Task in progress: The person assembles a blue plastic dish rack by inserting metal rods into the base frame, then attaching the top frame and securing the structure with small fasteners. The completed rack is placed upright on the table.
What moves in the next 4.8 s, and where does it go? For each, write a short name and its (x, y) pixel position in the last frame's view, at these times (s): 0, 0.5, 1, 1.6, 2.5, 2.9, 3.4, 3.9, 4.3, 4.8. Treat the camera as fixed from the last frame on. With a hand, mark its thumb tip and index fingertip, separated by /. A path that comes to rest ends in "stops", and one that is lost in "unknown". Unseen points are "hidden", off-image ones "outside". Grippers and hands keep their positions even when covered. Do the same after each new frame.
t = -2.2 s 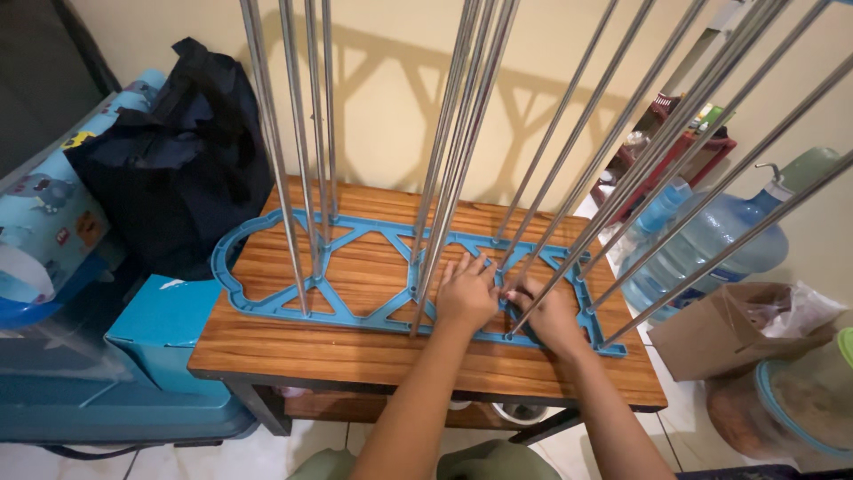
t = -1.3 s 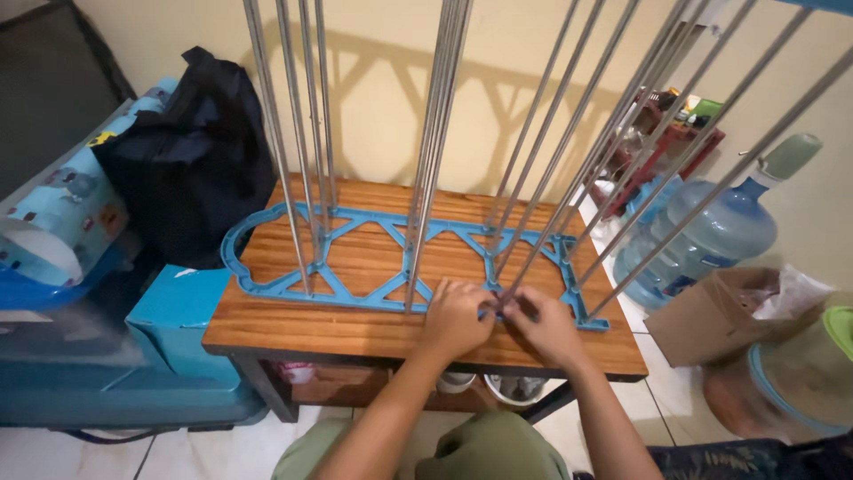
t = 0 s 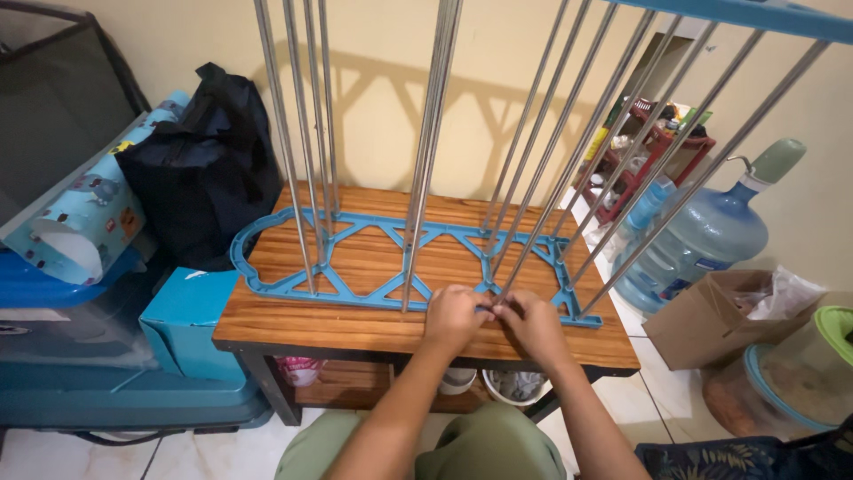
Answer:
blue plastic rack with metal rods: (429, 160) (425, 157) (417, 144) (418, 141) (420, 142) (421, 144) (421, 146) (419, 145) stops
left hand: (493, 317)/(488, 305) (399, 293)/(407, 297) (398, 255)/(398, 236) (405, 257)/(405, 240) (407, 258)/(409, 251) (407, 257)/(411, 247) (405, 252)/(409, 242) (405, 255)/(408, 247) (388, 229)/(393, 224) outside
right hand: (497, 309)/(500, 303) (448, 282)/(449, 272) (415, 238)/(411, 230) (408, 237)/(404, 229) (415, 234)/(413, 229) (417, 233)/(413, 229) (416, 236)/(414, 232) (414, 239)/(412, 235) (412, 235)/(413, 229) (414, 114)/(419, 94)

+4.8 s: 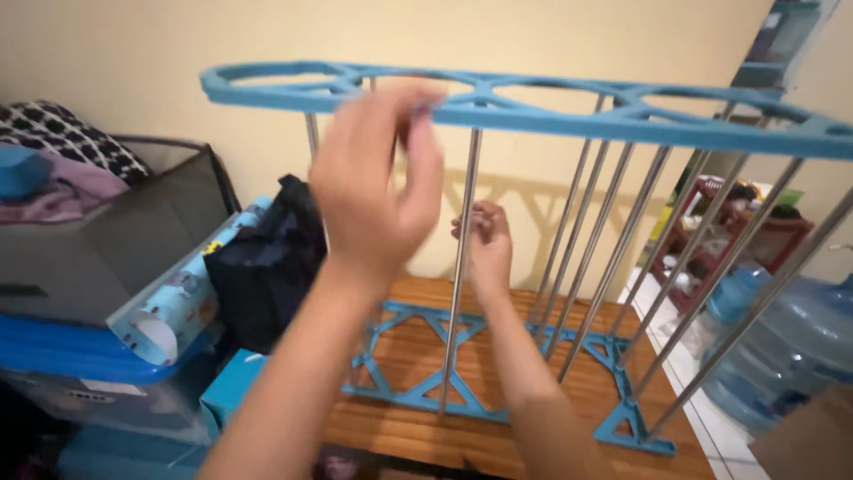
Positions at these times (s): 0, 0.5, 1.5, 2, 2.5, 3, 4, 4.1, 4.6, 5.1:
left hand: (411, 130)/(424, 108) (474, 83)/(487, 86) (485, 85)/(495, 88) (408, 295)/(413, 279) (456, 336)/(453, 322) (456, 339)/(454, 329) (453, 341)/(453, 333) (453, 341)/(453, 332) (455, 341)/(454, 333) (447, 358)/(452, 352)
right hand: (467, 222)/(473, 204) (477, 145)/(486, 141) (482, 129)/(485, 136) (466, 325)/(461, 319) (462, 328)/(460, 325) (463, 329)/(460, 326) (465, 332)/(463, 328) (466, 331)/(464, 327) (466, 331)/(465, 327) (462, 355)/(458, 346)

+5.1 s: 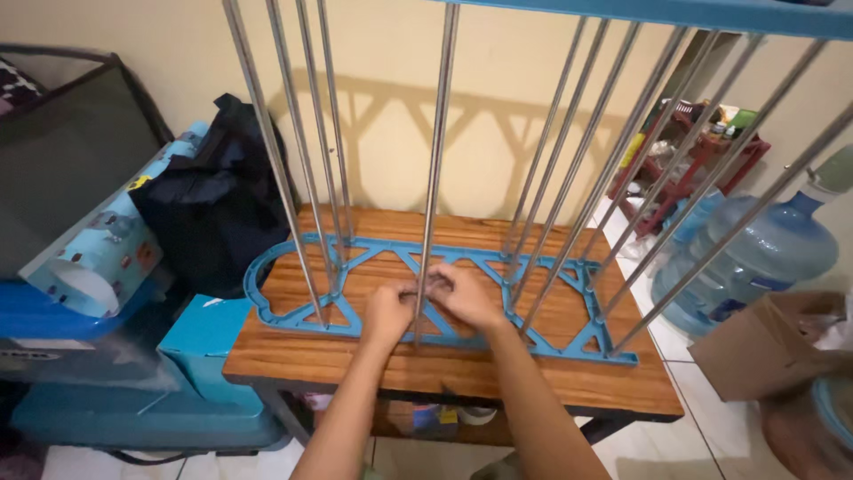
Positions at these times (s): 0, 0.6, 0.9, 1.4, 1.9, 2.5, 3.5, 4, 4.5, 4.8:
left hand: (412, 293)/(417, 286) (420, 305)/(417, 296) (420, 306)/(417, 297) (422, 308)/(417, 299) (421, 307)/(417, 297) (420, 309)/(418, 300) (419, 347)/(414, 327) stops
right hand: (428, 289)/(423, 281) (429, 290)/(427, 288) (427, 291)/(422, 290) (426, 293)/(420, 292) (426, 293)/(421, 292) (423, 293)/(421, 292) (421, 327)/(420, 320) (419, 330)/(421, 323) (420, 334)/(421, 333) (417, 335)/(418, 332)

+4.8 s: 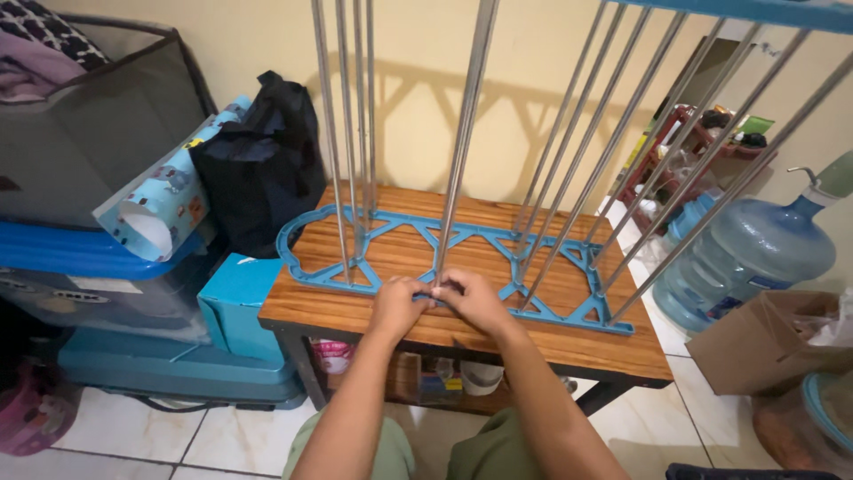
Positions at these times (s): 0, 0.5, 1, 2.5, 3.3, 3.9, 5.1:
left hand: (433, 305)/(428, 292) (440, 282)/(434, 270) (472, 227)/(466, 216) (463, 186)/(468, 180) (458, 192)/(468, 197) (440, 177)/(459, 200) (456, 169)/(462, 161)
right hand: (435, 291)/(435, 289) (444, 172)/(440, 169) (458, 100)/(447, 118) (465, 84)/(475, 75) (496, 64)/(474, 98) (492, 72)/(462, 98) (469, 36)/(480, 75)

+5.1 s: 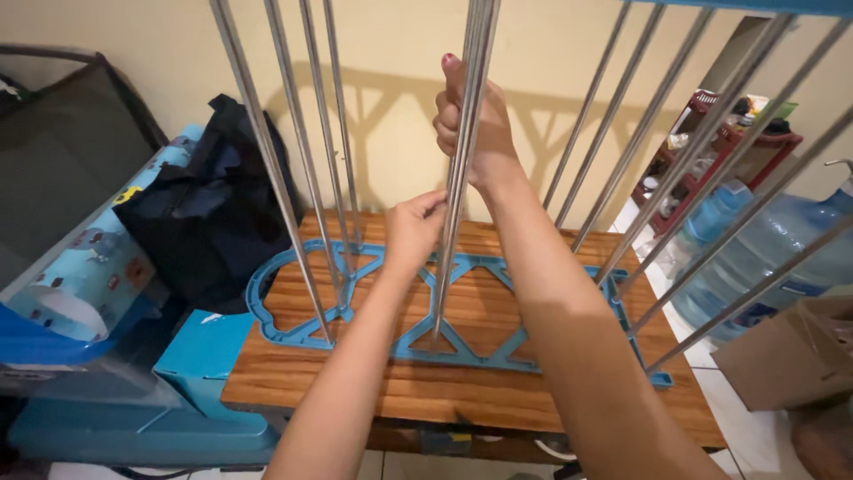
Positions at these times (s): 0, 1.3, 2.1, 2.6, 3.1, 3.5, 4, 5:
blue plastic rack with metal rods: (458, 180) (470, 196) (480, 201) (472, 220) (461, 198) (460, 193) (456, 193) (460, 187)
left hand: (448, 205)/(455, 194) outside outside (597, 220)/(612, 200) (559, 270)/(554, 250) (568, 264)/(561, 254) (564, 266)/(556, 254) (568, 209)/(567, 200)
right hand: (453, 56)/(471, 103) outside outside (784, 198)/(796, 184) (613, 206)/(618, 179) (628, 143)/(603, 186) (638, 143)/(607, 194) (602, 72)/(605, 112)

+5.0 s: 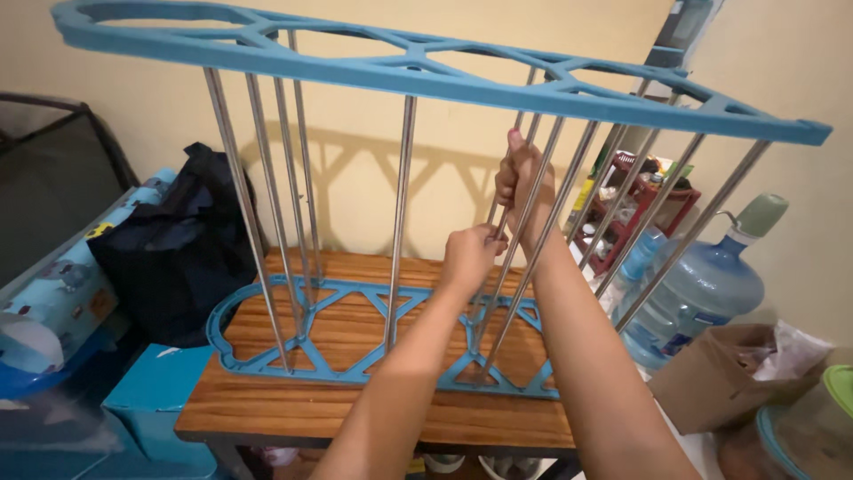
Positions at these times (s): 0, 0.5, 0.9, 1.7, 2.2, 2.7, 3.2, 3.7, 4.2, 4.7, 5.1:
blue plastic rack with metal rods: (407, 224) (402, 225) (410, 218) (405, 225) (403, 223) (407, 223) (414, 244) (413, 232) (412, 237) (399, 243) (395, 224)
left hand: (503, 243)/(502, 235) (504, 243)/(499, 237) (487, 209)/(492, 204) (500, 215)/(498, 209) (500, 217)/(495, 209) (489, 193)/(485, 183) (616, 92)/(610, 65) (599, 90)/(574, 93) (571, 116)/(568, 56) (402, 372)/(392, 371) (402, 365)/(394, 374)
right hand: (515, 132)/(521, 162) (511, 141)/(526, 169) (551, 139)/(530, 151) (504, 107)/(515, 135) (505, 112)/(519, 139) (568, 179)/(558, 171) outside (538, 56)/(535, 63) (554, 20)/(551, 10) (431, 140)/(444, 70) (438, 83)/(445, 52)

